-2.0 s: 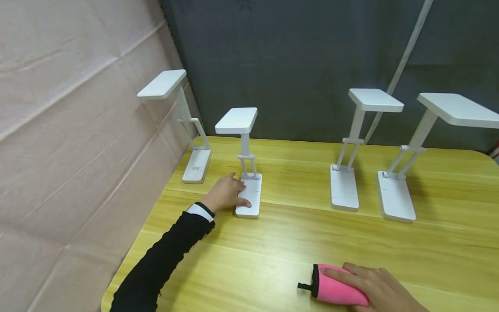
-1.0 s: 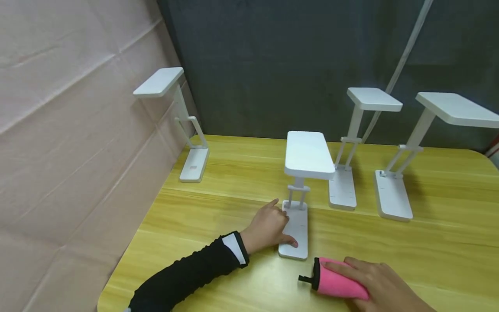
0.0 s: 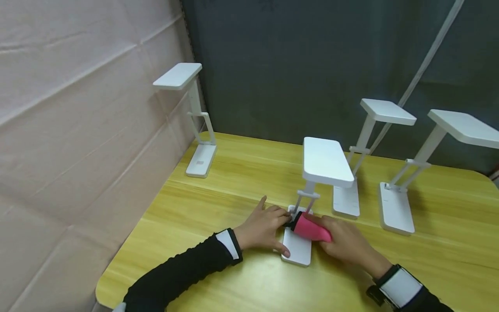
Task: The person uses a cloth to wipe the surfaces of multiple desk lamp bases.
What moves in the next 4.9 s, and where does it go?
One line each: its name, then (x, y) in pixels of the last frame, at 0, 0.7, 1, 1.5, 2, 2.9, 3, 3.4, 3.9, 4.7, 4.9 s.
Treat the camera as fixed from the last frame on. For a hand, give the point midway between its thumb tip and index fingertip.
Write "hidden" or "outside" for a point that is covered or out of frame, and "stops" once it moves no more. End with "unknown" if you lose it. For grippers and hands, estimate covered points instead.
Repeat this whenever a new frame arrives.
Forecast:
pink cloth with black trim: (310, 228) (315, 270) (314, 227) (313, 241) (312, 270) (303, 227) (303, 229) (304, 246) (312, 268) (298, 245) (301, 256)
right hand: (316, 231) (316, 268) (318, 231) (315, 244) (315, 274) (307, 230) (308, 232) (308, 248) (315, 265) (304, 249) (306, 261)

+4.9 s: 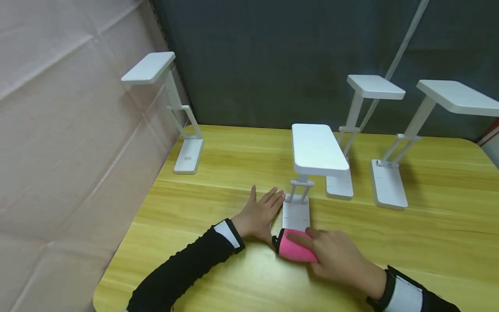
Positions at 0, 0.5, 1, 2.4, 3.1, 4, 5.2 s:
pink cloth with black trim: (297, 246) (313, 218) (314, 236) (321, 219) (331, 235) (322, 235) (301, 266)
right hand: (302, 250) (316, 221) (318, 239) (331, 224) (339, 238) (331, 239) (309, 268)

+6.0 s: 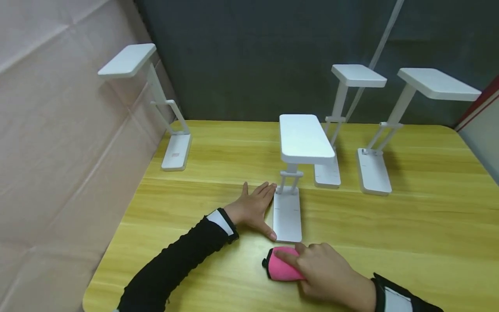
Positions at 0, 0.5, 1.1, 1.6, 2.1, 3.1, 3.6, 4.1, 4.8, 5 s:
pink cloth with black trim: (285, 264) (293, 257) (328, 226) (299, 207) (305, 241) (290, 219) (296, 242) (307, 258) (325, 254) (325, 253)
right hand: (294, 265) (301, 259) (332, 232) (304, 208) (309, 243) (294, 222) (301, 245) (308, 260) (328, 257) (329, 256)

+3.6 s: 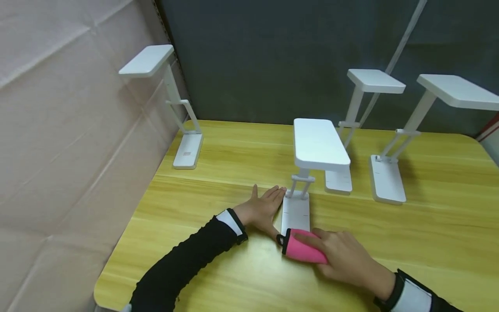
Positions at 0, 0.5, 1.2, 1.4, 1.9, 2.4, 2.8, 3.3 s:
pink cloth with black trim: (305, 247) (316, 264) (334, 262) (335, 260) (336, 258) stops
small white folding desk lamp: (303, 179) (303, 179) (302, 178) (303, 174) (299, 156) (297, 135) (297, 128) (296, 129)
left hand: (287, 217) (288, 216) (290, 216) (290, 211) (288, 191) (288, 169) (286, 164) (194, 143)
right hand: (310, 250) (316, 266) (338, 265) (338, 264) (339, 262) (341, 261) stops

